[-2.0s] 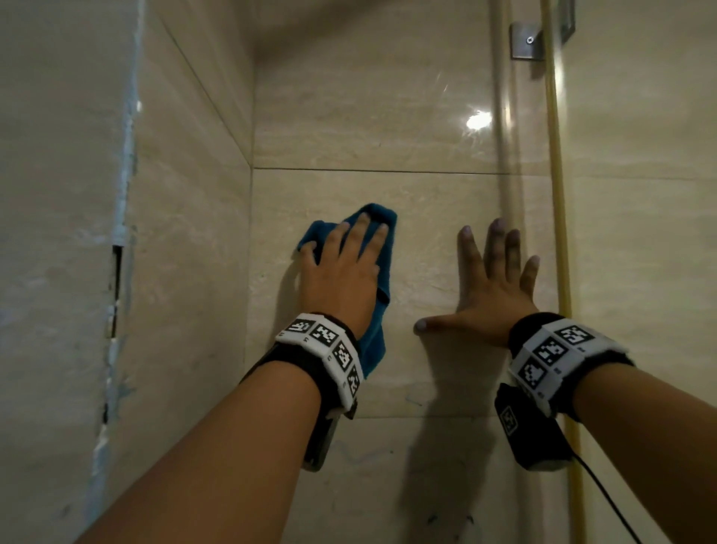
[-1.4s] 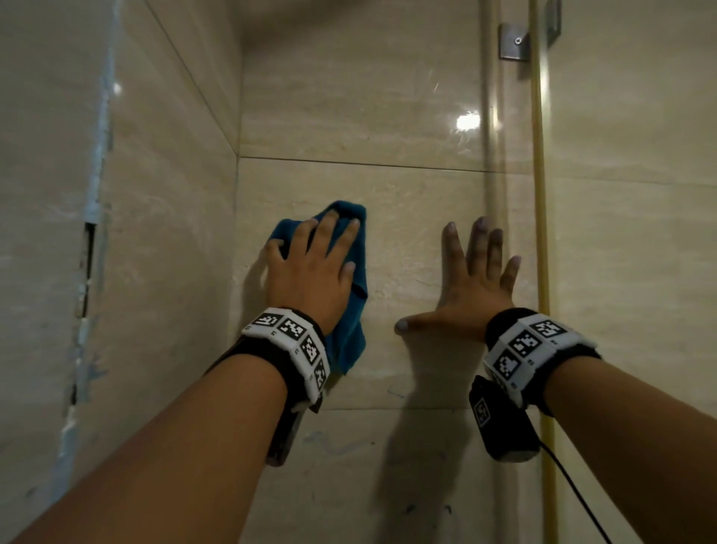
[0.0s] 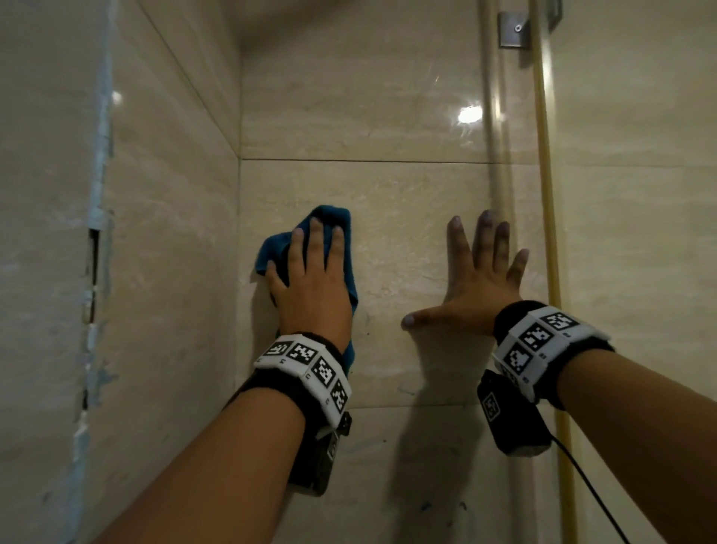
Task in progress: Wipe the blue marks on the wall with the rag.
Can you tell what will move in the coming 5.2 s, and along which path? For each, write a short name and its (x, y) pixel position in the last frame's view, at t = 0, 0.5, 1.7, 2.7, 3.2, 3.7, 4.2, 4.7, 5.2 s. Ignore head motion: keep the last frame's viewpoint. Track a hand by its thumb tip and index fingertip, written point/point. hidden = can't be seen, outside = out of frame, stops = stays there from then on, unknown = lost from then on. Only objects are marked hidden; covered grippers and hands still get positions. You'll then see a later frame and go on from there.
blue rag: (314, 258) (345, 259) (337, 311) (378, 336) (325, 322) (296, 328) (316, 339) (354, 369) (364, 356)
left hand: (339, 271)/(334, 219) (363, 290)/(375, 226) (356, 338)/(365, 277) (392, 363)/(412, 306) (346, 340)/(345, 282) (321, 334)/(306, 287) (341, 344)/(332, 298) (373, 389)/(381, 332) (383, 383)/(394, 326)
right hand: (397, 326)/(455, 214) (398, 326)/(454, 219) (405, 326)/(451, 225) (403, 365)/(445, 263) stops

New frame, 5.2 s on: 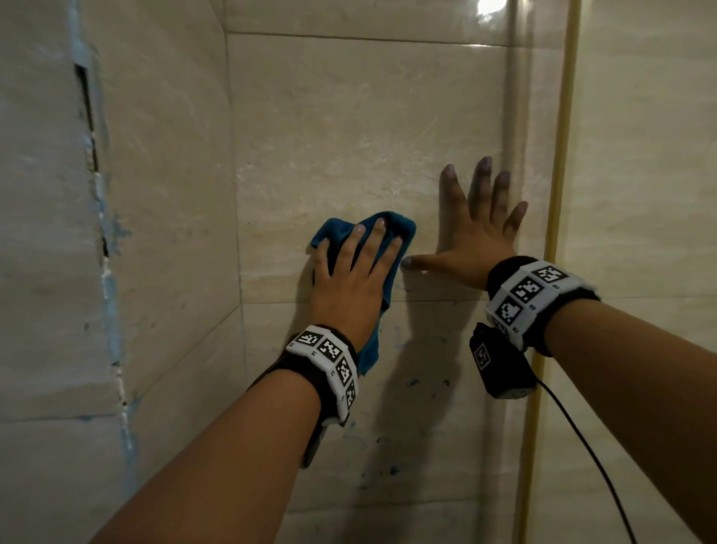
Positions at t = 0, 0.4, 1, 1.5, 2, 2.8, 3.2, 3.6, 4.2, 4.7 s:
blue rag: (363, 256) (359, 257) (386, 282) (399, 278) (328, 265) (366, 304) (389, 279) (404, 276) (354, 307) (329, 317)
left hand: (381, 281)/(393, 226) (377, 280)/(388, 223) (398, 307)/(421, 256) (406, 307)/(440, 266) (348, 293)/(354, 232) (372, 327)/(395, 272) (395, 305)/(430, 259) (418, 305)/(454, 270) (363, 329)/(381, 275) (354, 330)/(347, 283)
right hand: (398, 266)/(447, 167) (415, 302)/(454, 192) (417, 320)/(466, 215) (416, 319)/(467, 217) (416, 322)/(466, 216) (413, 323)/(466, 217) (411, 321)/(468, 218) (413, 316)/(464, 219) (414, 322)/(461, 222) (409, 363)/(445, 265)

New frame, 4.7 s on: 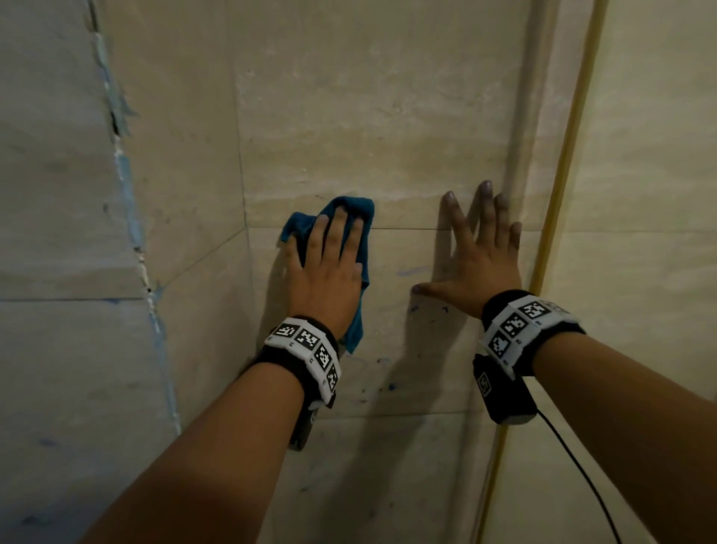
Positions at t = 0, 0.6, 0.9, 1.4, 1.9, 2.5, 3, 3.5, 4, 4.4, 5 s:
blue rag: (334, 243) (343, 269) (348, 246) (347, 246) (367, 245) (354, 258) (354, 280) (385, 267) (364, 271) (344, 283) (321, 279)
left hand: (359, 256)/(352, 209) (357, 296)/(360, 240) (361, 279)/(371, 222) (359, 276)/(371, 219) (378, 276)/(395, 222) (365, 282)/(374, 226) (360, 303)/(379, 255) (389, 293)/(414, 248) (361, 314)/(375, 254) (356, 308)/(361, 256) (342, 314)/(331, 260)
right hand: (411, 289)/(453, 191) (410, 291)/(452, 194) (408, 293)/(452, 195) (407, 295)/(452, 196) (406, 295)/(452, 195) (406, 295)/(451, 197) (407, 295)/(452, 200) (405, 294)/(452, 200) (406, 294)/(452, 201) (407, 297)/(451, 203) (411, 318)/(463, 227)

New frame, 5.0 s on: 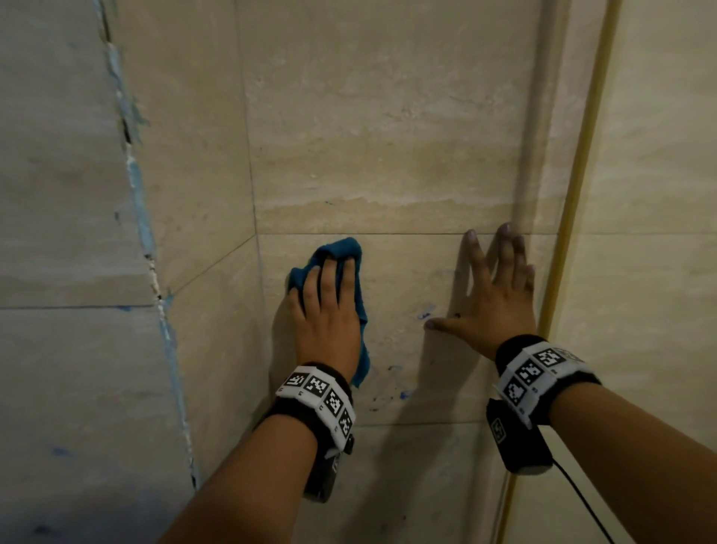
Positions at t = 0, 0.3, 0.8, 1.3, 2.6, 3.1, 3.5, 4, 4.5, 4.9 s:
blue rag: (332, 284) (351, 293) (346, 291) (362, 288) (332, 322) (347, 323) (361, 356) (375, 340) (364, 327) (374, 360)
left hand: (353, 319)/(342, 264) (359, 348)/(367, 280) (353, 355)/(363, 282) (359, 339)/(378, 278) (350, 367)/(343, 304) (350, 363)/(357, 306) (361, 390)/(381, 339) (374, 372)/(398, 328) (374, 353)/(377, 307) (363, 401)/(391, 357)
right hand: (423, 323)/(476, 229) (421, 323)/(475, 228) (421, 323)/(475, 229) (419, 324)/(475, 230) (421, 355)/(480, 273) stops

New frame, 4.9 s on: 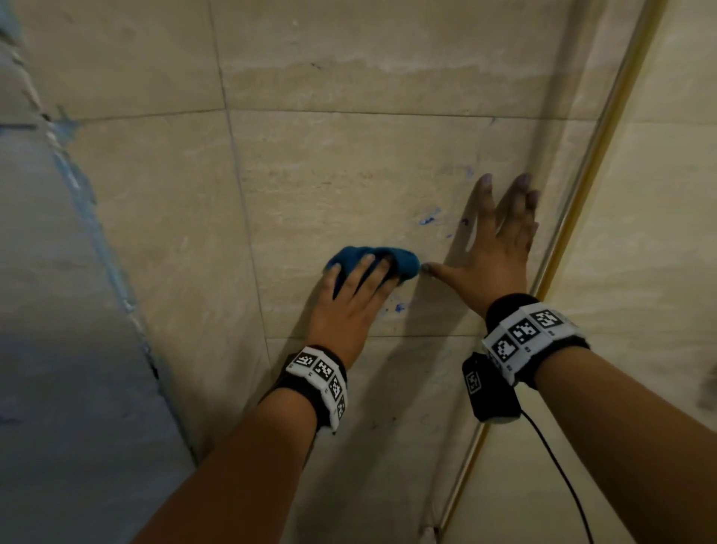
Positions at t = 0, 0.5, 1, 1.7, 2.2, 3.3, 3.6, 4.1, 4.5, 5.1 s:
blue rag: (370, 271) (369, 276) (382, 291) (380, 305) (330, 278) (387, 305) (374, 322) (384, 344) (389, 316) (402, 288)
left hand: (357, 314)/(388, 268) (356, 319)/(391, 276) (369, 322)/(404, 292) (364, 345)/(398, 315) (340, 313)/(351, 261) (371, 342)/(404, 312) (354, 370)/(382, 344) (373, 316)/(392, 294) (402, 267)/(391, 267) (414, 267)/(400, 241)
right hand: (422, 263)/(492, 176) (422, 282)/(483, 204) (428, 284)/(483, 211) (429, 287)/(483, 213) (428, 284)/(484, 210) (429, 286)/(483, 212) (429, 284)/(484, 212) (439, 280)/(483, 210) (411, 277)/(409, 245) (425, 251)/(402, 229)

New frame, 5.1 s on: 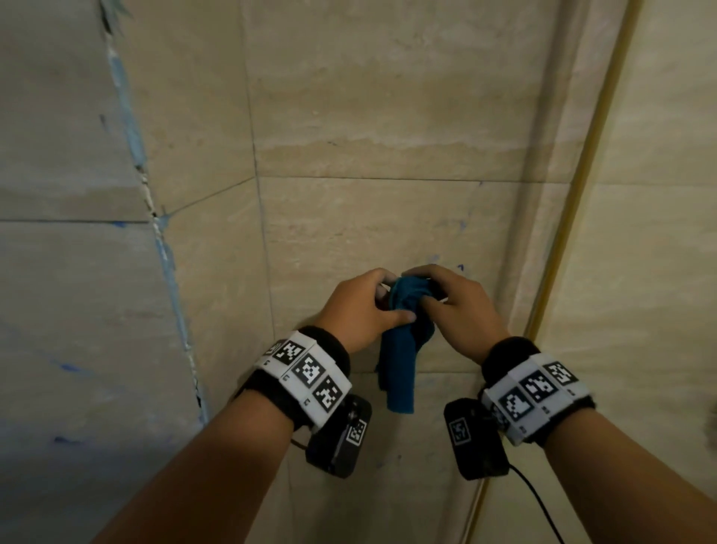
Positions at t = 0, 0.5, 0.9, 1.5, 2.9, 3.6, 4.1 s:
blue rag: (404, 328) (388, 319) (403, 318) (487, 258) (468, 216) (454, 245) (451, 244)
left hand: (415, 309)/(403, 285) (395, 277)/(383, 285) (415, 273)/(406, 277) (406, 286)/(387, 208) (404, 306)/(382, 211) stops
right hand: (425, 295)/(405, 275) (418, 291)/(430, 268) (397, 298)/(411, 267) (498, 220)/(517, 201) (462, 219)/(462, 180) (444, 255)/(437, 218) (446, 248)/(444, 214)

